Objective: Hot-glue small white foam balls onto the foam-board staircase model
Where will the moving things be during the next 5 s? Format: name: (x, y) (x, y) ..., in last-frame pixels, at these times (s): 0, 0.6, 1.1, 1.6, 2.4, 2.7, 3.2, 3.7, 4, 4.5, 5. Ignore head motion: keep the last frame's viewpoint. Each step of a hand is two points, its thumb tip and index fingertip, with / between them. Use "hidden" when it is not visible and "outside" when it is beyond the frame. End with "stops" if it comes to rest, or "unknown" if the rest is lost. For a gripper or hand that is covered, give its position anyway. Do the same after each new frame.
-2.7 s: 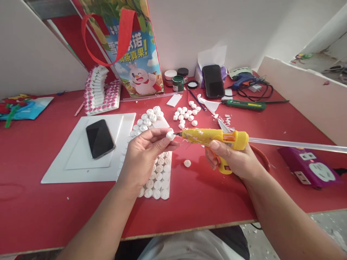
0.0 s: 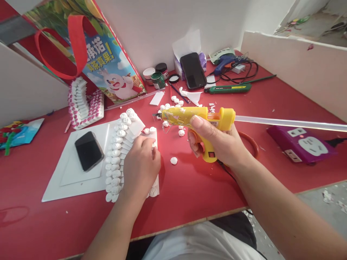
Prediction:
yellow hot glue gun: (201, 119) (201, 119) (201, 118) (197, 117) (197, 117) (197, 116) (197, 114) (201, 112) (200, 107) (215, 122) (219, 124)
white foam-board staircase model: (128, 152) (128, 152) (128, 152) (128, 152) (128, 152) (128, 152) (128, 152) (130, 156) (133, 159) (143, 161) (149, 149)
small white foam ball: (155, 145) hidden hidden hidden hidden hidden (143, 155) (143, 155) (143, 155) hidden hidden
left hand: (152, 147)/(156, 143) (151, 146)/(157, 149) (154, 149)/(153, 143) (134, 158)/(151, 139) (137, 161)/(153, 143) (137, 161)/(153, 143) (115, 160)/(118, 135) (135, 146)/(109, 121) (137, 148)/(116, 119) (146, 155)/(133, 119) (151, 145)/(147, 109)
right hand: (186, 116)/(200, 144) (185, 116)/(194, 141) (187, 114)/(189, 135) (189, 112)/(186, 129) (188, 112)/(187, 132) (188, 112)/(184, 127) (189, 111)/(190, 131) (191, 102)/(194, 129) (190, 97)/(193, 125) (206, 117)/(206, 144) (211, 117)/(210, 145)

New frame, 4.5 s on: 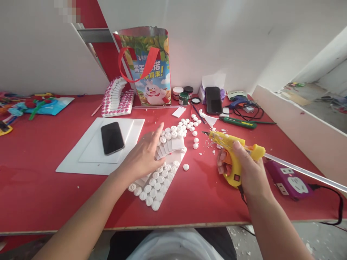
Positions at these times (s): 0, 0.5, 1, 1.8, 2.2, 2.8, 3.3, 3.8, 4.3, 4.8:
yellow hot glue gun: (234, 145) (237, 147) (235, 137) (255, 145) (246, 144) (244, 143) (242, 143) (243, 142) (243, 144) (244, 129)
white foam-board staircase model: (159, 160) (165, 152) (167, 152) (173, 150) (161, 153) (161, 153) (161, 153) (165, 151) (162, 141) (159, 139)
flat white foam-board sheets: (99, 149) (99, 149) (99, 149) (99, 149) (99, 146) (94, 148) stops
left hand: (164, 155)/(164, 124) (171, 149)/(177, 120) (173, 143)/(174, 118) (183, 151)/(183, 125) (127, 155)/(136, 143) (133, 145)/(141, 140) (134, 140)/(140, 133) (167, 150)/(162, 123) (162, 141)/(164, 115) (163, 142)/(169, 136)
right hand: (230, 140)/(222, 159) (233, 141)/(225, 160) (233, 127)/(222, 148) (261, 138)/(244, 153) (246, 138)/(234, 154) (242, 139)/(232, 152) (241, 139)/(232, 152) (243, 139)/(233, 153) (243, 139)/(231, 155) (251, 120)/(229, 133)

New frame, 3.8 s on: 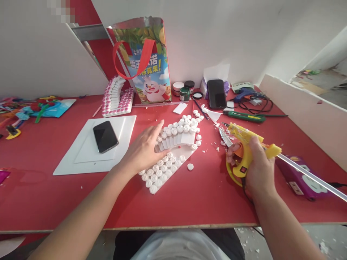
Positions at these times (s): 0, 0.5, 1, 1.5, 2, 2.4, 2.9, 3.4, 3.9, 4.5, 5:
yellow hot glue gun: (250, 139) (251, 140) (251, 124) (242, 127) (242, 126) (233, 137) (217, 167) (212, 166) stops
white foam-board staircase model: (167, 150) (164, 139) (160, 138) stops
small white foam ball: (198, 143) (198, 143) (198, 143) (192, 147) (183, 151) (175, 156) stops
left hand: (168, 149)/(163, 121) (163, 140)/(164, 112) (163, 141)/(169, 135) (192, 148)/(198, 150) (211, 162)/(219, 164) (176, 158)/(177, 151) stops
right hand: (251, 135)/(239, 151) (251, 136)/(238, 152) (260, 113)/(234, 129) (250, 117)/(230, 133) (247, 119)/(230, 137) (234, 132)/(218, 147) (210, 168)/(209, 185) (204, 169)/(208, 188) (203, 169)/(210, 190) stops

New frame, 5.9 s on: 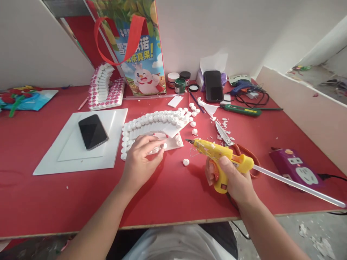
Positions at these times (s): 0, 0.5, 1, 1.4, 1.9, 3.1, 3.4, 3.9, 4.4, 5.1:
yellow hot glue gun: (223, 155) (226, 155) (225, 154) (225, 154) (224, 154) (222, 155) (216, 157) (212, 160) stops
small white foam ball: (186, 162) (186, 162) (186, 162) (186, 162) (186, 162) (176, 153) (171, 149) stops
left hand: (161, 147)/(167, 143) (165, 144)/(171, 144) (165, 144)/(171, 145) (165, 145)/(171, 145) (164, 145)/(170, 146) (179, 153)/(176, 149) (173, 152)/(171, 146) stops
right hand: (218, 155)/(213, 177) (221, 155)/(214, 176) (219, 154)/(214, 175) (218, 155)/(213, 175) (218, 154)/(213, 174) (219, 156)/(204, 168) (212, 159)/(203, 175) (204, 164)/(202, 181) (202, 164)/(204, 183) (202, 161)/(207, 183)

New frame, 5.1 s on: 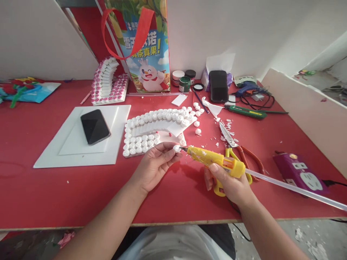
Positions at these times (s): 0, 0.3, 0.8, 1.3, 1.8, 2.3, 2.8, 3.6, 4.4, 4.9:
yellow hot glue gun: (216, 160) (216, 160) (233, 155) (236, 155) (235, 156) (236, 156) (234, 156) (234, 155) (244, 148) (250, 111)
small white foam ball: (177, 149) (177, 147) (168, 146) (177, 144) (177, 143) (176, 143) (177, 143) hidden (171, 144) (171, 144)
left hand: (179, 151)/(175, 145) (179, 150)/(174, 145) (170, 150)/(170, 145) (174, 144)/(180, 142) (172, 144)/(179, 143) (173, 143)/(179, 144) (173, 145)/(179, 142) (175, 142)/(179, 147) (145, 152)/(152, 143) (162, 148)/(169, 138)
right hand: (208, 162)/(210, 184) (208, 164)/(211, 186) (228, 155)/(220, 176) (231, 157)/(220, 176) (230, 156)/(220, 175) (230, 156)/(221, 178) (231, 155)/(220, 177) (229, 154)/(220, 175) (250, 141)/(230, 160) (268, 98)/(234, 110)

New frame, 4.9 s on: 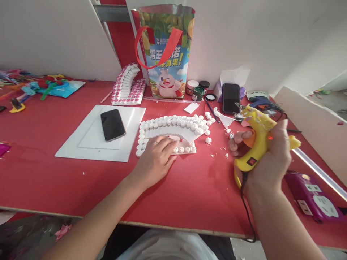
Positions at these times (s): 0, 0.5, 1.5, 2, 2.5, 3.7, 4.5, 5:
yellow hot glue gun: (266, 129) (242, 133) (241, 133) (240, 134) (240, 134) (267, 132) (244, 173) (231, 185)
small white foam ball: (208, 140) (208, 140) (208, 140) (208, 140) (208, 140) hidden (184, 164) (184, 162)
left hand: (174, 153)/(181, 145) (177, 149)/(184, 148) (180, 149)/(185, 149) (175, 152)/(179, 149) (175, 150)/(180, 149) (206, 147)/(209, 154) (187, 167)/(187, 159) (186, 165)/(186, 158)
right hand: (284, 118)/(249, 126) (252, 124)/(230, 134) (249, 125)/(229, 132) (249, 125)/(229, 133) (249, 124)/(229, 131) (278, 124)/(252, 133) (247, 173)/(223, 180) (225, 186)/(215, 205)

